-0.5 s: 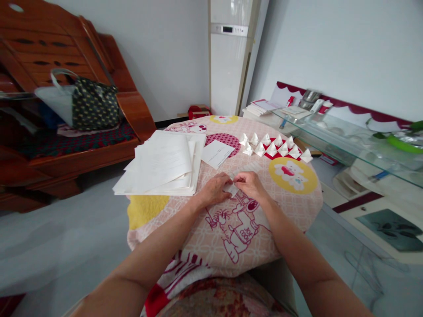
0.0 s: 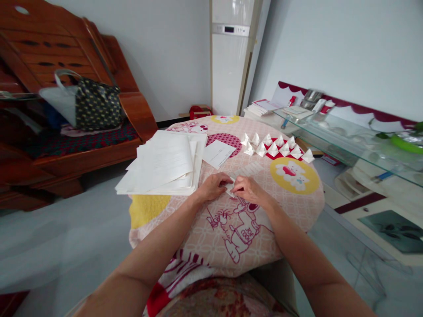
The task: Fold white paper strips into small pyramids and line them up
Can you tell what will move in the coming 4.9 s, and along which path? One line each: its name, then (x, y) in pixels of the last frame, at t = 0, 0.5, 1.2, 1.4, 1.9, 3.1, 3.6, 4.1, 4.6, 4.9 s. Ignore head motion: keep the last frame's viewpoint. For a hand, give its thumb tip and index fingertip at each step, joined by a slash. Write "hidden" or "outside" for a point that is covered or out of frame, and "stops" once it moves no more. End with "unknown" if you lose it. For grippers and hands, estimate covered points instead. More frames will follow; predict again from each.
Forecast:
left hand: (223, 188)/(233, 184) (218, 187)/(233, 189) (229, 190)/(236, 178) (229, 188)/(235, 175) (229, 178)/(226, 175) (229, 189)/(235, 191) (227, 192)/(233, 190) (226, 188)/(230, 189) (225, 184)/(227, 186) (231, 185)/(229, 186)
right hand: (236, 193)/(232, 198) (235, 200)/(236, 202) (237, 188)/(234, 182) (237, 185)/(235, 178) (235, 187)/(235, 168) (233, 180)/(228, 180) (234, 193)/(232, 191) (237, 188)/(235, 193) (238, 186)/(240, 192) (238, 185)/(239, 190)

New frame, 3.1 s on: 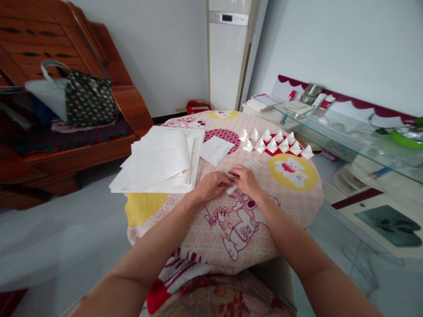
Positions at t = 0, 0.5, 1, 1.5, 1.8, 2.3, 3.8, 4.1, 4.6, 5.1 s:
left hand: (227, 186)/(233, 188) (225, 190)/(232, 187) (225, 185)/(229, 186) (223, 182)/(225, 183) (229, 182)/(228, 183) (223, 179)/(221, 181) (225, 186)/(236, 184) (224, 186)/(235, 185) (217, 180)/(229, 180) (219, 178)/(221, 179)
right hand: (231, 177)/(226, 177) (233, 190)/(230, 188) (235, 185)/(234, 190) (237, 183)/(239, 189) (237, 182)/(237, 187) (238, 181)/(238, 185) (240, 182)/(243, 184) (242, 183)/(242, 183) (233, 181)/(233, 181) (232, 182)/(233, 182)

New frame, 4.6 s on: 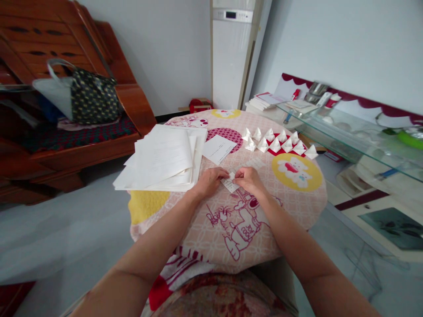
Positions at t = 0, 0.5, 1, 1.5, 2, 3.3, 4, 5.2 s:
small folded white paper: (231, 183) (230, 182) (230, 182) (230, 183) (230, 183) (231, 183) (235, 184) (235, 166)
left hand: (219, 179)/(231, 180) (222, 177)/(223, 178) (222, 177)/(220, 181) (222, 177)/(219, 184) (222, 180)/(221, 180) (219, 178)/(231, 168) (227, 183)/(236, 176) (232, 167)/(226, 168)
right hand: (235, 180)/(235, 180) (234, 181)/(235, 181) (234, 181)/(234, 181) (234, 182)/(234, 181) (234, 181)/(234, 181) (235, 182)/(233, 181) (244, 182)/(242, 182) (241, 171)/(241, 172)

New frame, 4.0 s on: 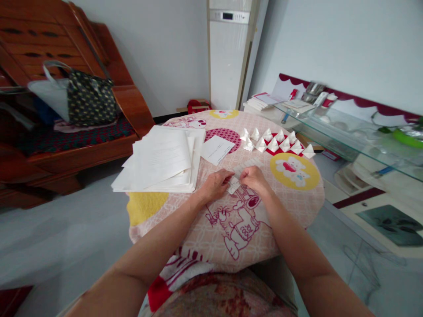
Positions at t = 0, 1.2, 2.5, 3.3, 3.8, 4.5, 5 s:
small folded white paper: (234, 184) (234, 166) (231, 181) (231, 180) (231, 180) (231, 181) (234, 181)
left hand: (226, 184)/(235, 176) (230, 167)/(225, 169) (223, 186)/(224, 189) (223, 181)/(221, 185) (223, 181)/(219, 184) (222, 180)/(219, 183) (224, 181)/(234, 184)
right hand: (243, 182)/(241, 182) (239, 171)/(239, 172) (236, 187)/(236, 192) (238, 181)/(241, 186) (238, 180)/(238, 184) stops

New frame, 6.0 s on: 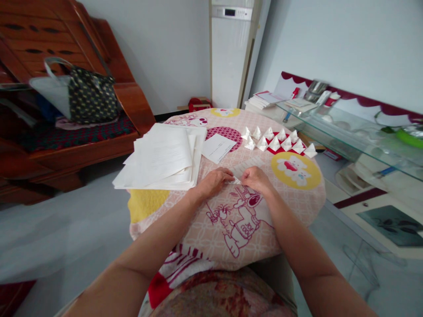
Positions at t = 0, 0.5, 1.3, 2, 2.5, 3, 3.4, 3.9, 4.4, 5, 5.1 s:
small folded white paper: (237, 180) (233, 179) (230, 180) (230, 177) (233, 171) (232, 169) stops
left hand: (225, 180)/(235, 182) (225, 180)/(234, 181) (223, 182)/(233, 179) (227, 182)/(232, 169) (231, 175)/(225, 180) (232, 173)/(225, 179) (229, 168)/(223, 178) (228, 166)/(224, 172) (227, 163)/(227, 165) stops
right hand: (245, 183)/(243, 183) (233, 181)/(234, 182) (233, 182)/(233, 182) (233, 182)/(234, 183) (236, 175)/(239, 181) (234, 174)/(238, 184) (238, 171)/(239, 181) (238, 170)/(239, 181) (237, 171)/(237, 179) (236, 174)/(230, 167) (235, 174)/(230, 167)

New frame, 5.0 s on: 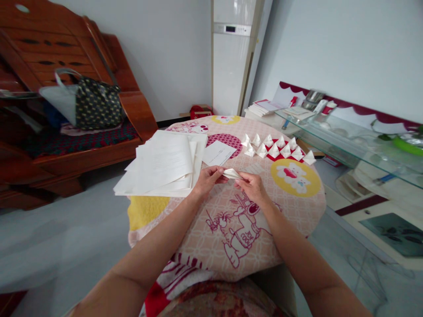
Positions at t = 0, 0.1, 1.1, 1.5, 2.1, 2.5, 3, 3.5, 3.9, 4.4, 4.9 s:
small folded white paper: (231, 173) (231, 174) (230, 174) (232, 181) (235, 181) (236, 181) (230, 179) (228, 176) (231, 181) (233, 183) (231, 186)
left hand: (227, 169)/(227, 173) (227, 169)/(226, 173) (226, 169)/(227, 171) (230, 172)/(225, 179) (234, 182)/(236, 174) (234, 182)/(236, 174) (229, 178)/(224, 175) (230, 173)/(224, 180) (234, 179)/(230, 183) (234, 182)/(231, 185) (233, 182)/(230, 187)
right hand: (236, 181)/(230, 174) (236, 181)/(231, 173) (234, 181)/(235, 188) (233, 179)/(233, 185) (238, 178)/(235, 186) (238, 177)/(236, 185) (236, 176)/(238, 187) (234, 176)/(237, 187) (235, 177)/(234, 182) (235, 178)/(233, 182) (236, 182)/(234, 190)

